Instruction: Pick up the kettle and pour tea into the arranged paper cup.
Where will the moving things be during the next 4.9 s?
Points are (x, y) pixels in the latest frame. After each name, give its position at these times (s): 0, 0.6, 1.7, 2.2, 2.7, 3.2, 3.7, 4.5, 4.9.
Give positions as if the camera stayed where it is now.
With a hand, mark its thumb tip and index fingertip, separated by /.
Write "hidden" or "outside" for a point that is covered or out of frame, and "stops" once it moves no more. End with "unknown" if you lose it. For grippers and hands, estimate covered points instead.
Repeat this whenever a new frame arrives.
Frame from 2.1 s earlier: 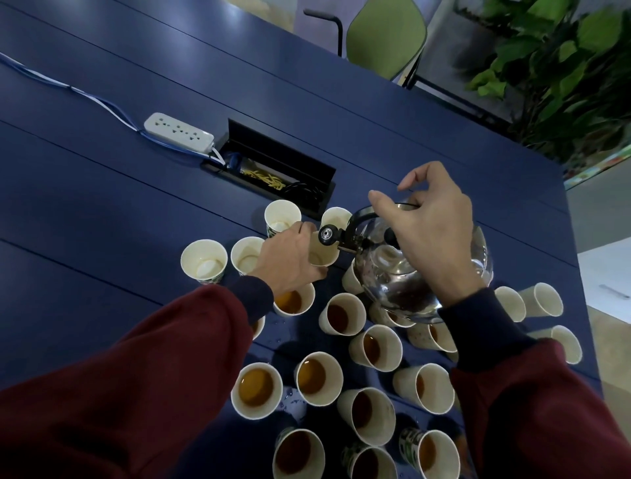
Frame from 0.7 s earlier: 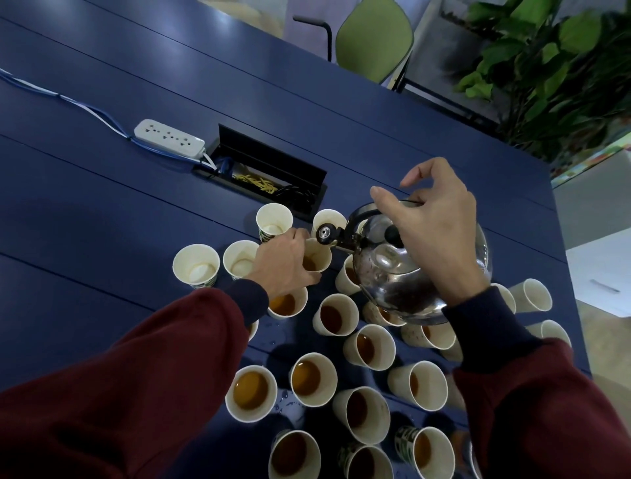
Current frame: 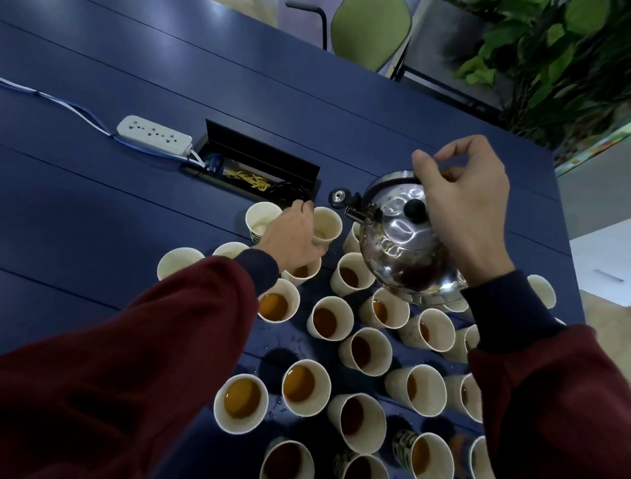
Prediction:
stainless steel kettle: (409, 242) (427, 241) (449, 230) (412, 229) (376, 220) (351, 213) (358, 198) (371, 188) (361, 190)
paper cup with green print: (262, 219) (262, 219) (262, 219) (262, 219) (267, 219) (277, 221) stops
left hand: (331, 242)/(312, 212) (338, 242)/(324, 209) (335, 247)/(324, 215) (334, 246)/(318, 209) (270, 245)/(260, 202) (284, 239)/(270, 210) (286, 236)/(271, 192) (290, 238)/(270, 198) (286, 235)/(267, 198)
right hand: (422, 148)/(437, 158) (398, 155)/(419, 153) (400, 144)/(424, 138) (422, 135)/(442, 141) (392, 117)/(412, 124) (332, 122)/(361, 115) (294, 135)/(324, 112) (293, 136)/(322, 119) (296, 125)/(328, 115)

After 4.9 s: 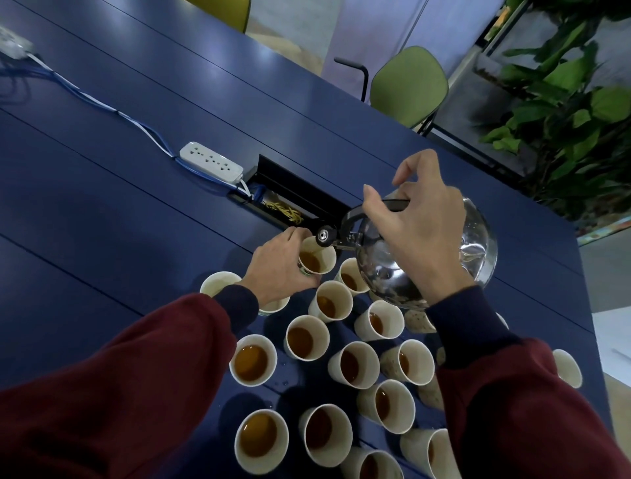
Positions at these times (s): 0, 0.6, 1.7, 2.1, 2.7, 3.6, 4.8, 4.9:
stainless steel kettle: (419, 252) (387, 257) (149, 280) (121, 238) (134, 233) (157, 212) (182, 205) (186, 203)
paper cup with green print: (317, 256) (300, 257) (306, 255) stops
paper cup with green print: (274, 302) (274, 302) (274, 302) (264, 289) (250, 276) (258, 277) (268, 286) (271, 285)
left hand: (325, 275)/(311, 236) (302, 264)/(286, 233) (180, 178)/(173, 214) (192, 179)/(174, 202) (227, 207)/(207, 220) (264, 237)/(245, 237) (287, 257)/(263, 249) (287, 256)/(262, 248)
right hand: (367, 186)/(397, 182) (443, 162)/(439, 191) (265, 310)/(288, 283) (242, 298)/(285, 287) (228, 289)/(266, 260) (237, 279)/(271, 256) (249, 293)/(281, 267) (251, 294)/(284, 267)

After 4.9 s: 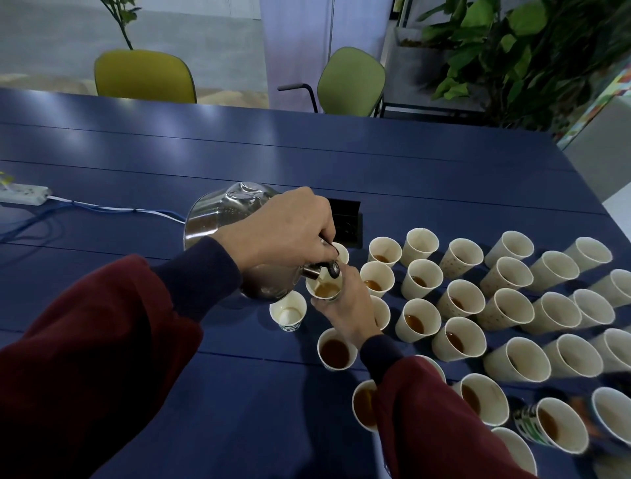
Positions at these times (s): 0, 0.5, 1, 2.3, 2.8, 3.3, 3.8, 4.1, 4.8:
stainless steel kettle: (251, 240) (247, 237) (253, 241) (287, 273) (283, 268) (331, 297) (344, 294) (343, 276) (328, 251)
paper cup with green print: (324, 283) (323, 284) (326, 288) hidden (325, 301) stops
paper cup with green print: (288, 310) (288, 310) (288, 310) (288, 310) (288, 310) (288, 310) (291, 305) (294, 299) (286, 305)
left hand: (337, 245)/(315, 249) (333, 243)/(314, 249) (335, 244)/(315, 251) (283, 206)/(292, 216) (292, 213)/(300, 214) (247, 299)/(254, 290) (299, 327)/(286, 288) (300, 319)/(289, 282) (290, 323)/(282, 287)
right hand: (312, 298)/(328, 266) (311, 298)/(329, 265) (317, 301)/(330, 270) (281, 200)/(269, 227) (294, 212)/(285, 226) (337, 220)/(341, 249) (304, 238)/(319, 253) (276, 243)/(296, 254) (231, 260)/(252, 260)

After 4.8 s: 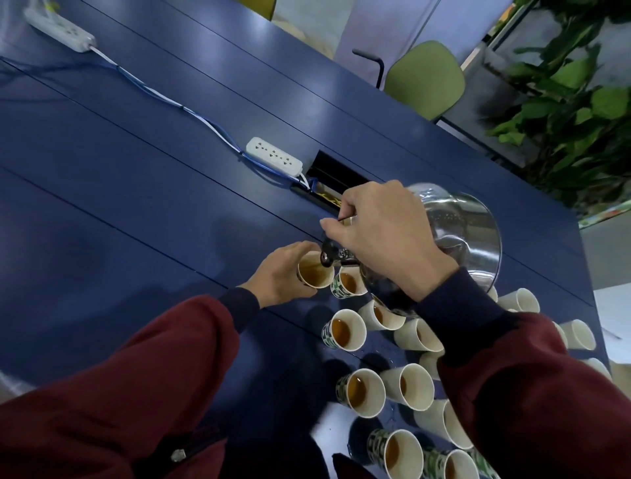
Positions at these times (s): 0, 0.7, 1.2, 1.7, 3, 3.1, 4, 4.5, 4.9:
stainless steel kettle: (429, 247) (429, 259) (414, 299) (447, 321) outside outside outside outside outside
paper cup with green print: (314, 271) (312, 274) (318, 277) (322, 290) (322, 290) (322, 290) hidden hidden hidden
left hand: (316, 290)/(321, 253) (314, 295)/(316, 259) (318, 297)/(320, 262) (365, 272)/(338, 241) outside outside outside outside outside
right hand: (321, 212)/(343, 221) (335, 213)/(357, 226) (419, 220)/(428, 250) (496, 249)/(487, 278) outside outside outside outside outside

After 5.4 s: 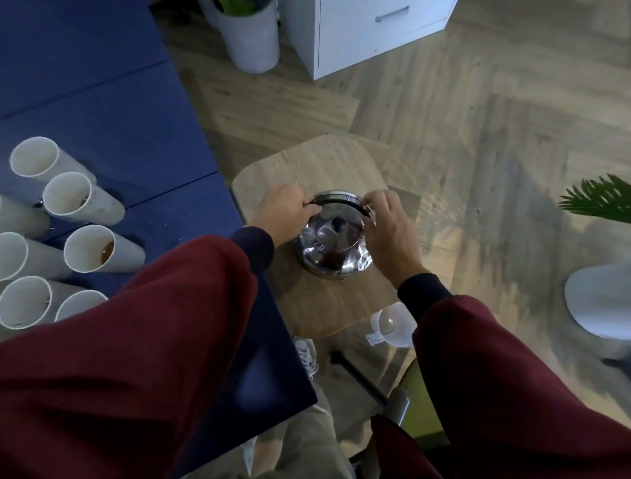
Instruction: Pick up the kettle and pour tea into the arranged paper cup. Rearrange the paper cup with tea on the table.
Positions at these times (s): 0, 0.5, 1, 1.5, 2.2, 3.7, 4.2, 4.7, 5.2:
stainless steel kettle: (335, 237) (334, 238) (319, 223) stops
white paper cup: (43, 161) (43, 161) (43, 161) (43, 161) (45, 160) (84, 141) (73, 142) stops
white paper cup: (78, 198) (78, 198) (78, 198) (78, 198) (78, 197) (142, 122) stops
white paper cup: outside outside outside outside outside outside outside outside (106, 147)
left hand: (317, 204)/(306, 220) (307, 221)/(309, 202) (207, 198)/(201, 201) outside (29, 188)/(6, 129) (85, 157)/(60, 109) (16, 207)/outside outside (58, 169)/(37, 145)
right hand: (365, 216)/(364, 205) (351, 239)/(367, 209) (256, 176)/(282, 184) (57, 194)/(107, 199) (55, 215)/(66, 178) (129, 137)/(131, 78) (53, 175)/(47, 131) outside (73, 175)/(95, 143)

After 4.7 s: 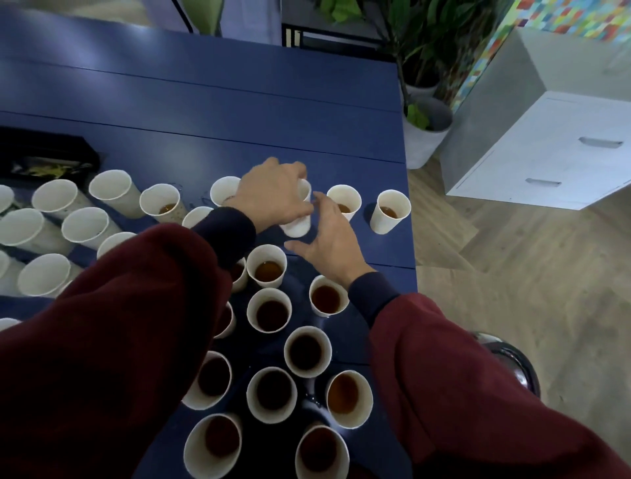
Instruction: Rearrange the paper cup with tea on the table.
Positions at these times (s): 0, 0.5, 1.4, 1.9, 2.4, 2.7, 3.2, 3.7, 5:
white paper cup: (297, 208) (382, 229) (392, 248) stops
white paper cup: (328, 295) (328, 295) (335, 281) (338, 235) (340, 237) (341, 241) (337, 242) stops
white paper cup: (266, 265) (266, 265) (266, 265) (269, 265) (271, 266) (273, 268) (277, 262) (293, 255) (391, 286)
left hand: (310, 205)/(300, 184) (382, 249)/(355, 214) (334, 289)/(323, 273) (341, 243)/(331, 222) (263, 273)/(281, 248) (266, 275)/(289, 253) (278, 270)/(286, 250) (290, 264)/(302, 235) (321, 374)/(327, 336)
right hand: (287, 243)/(310, 198) (360, 242)/(383, 226) (391, 278)/(414, 263) (307, 253)/(331, 233) (321, 248)/(342, 238) (323, 253)/(346, 244) (324, 263)/(339, 245) (320, 278)/(340, 262) (372, 305)/(389, 286)

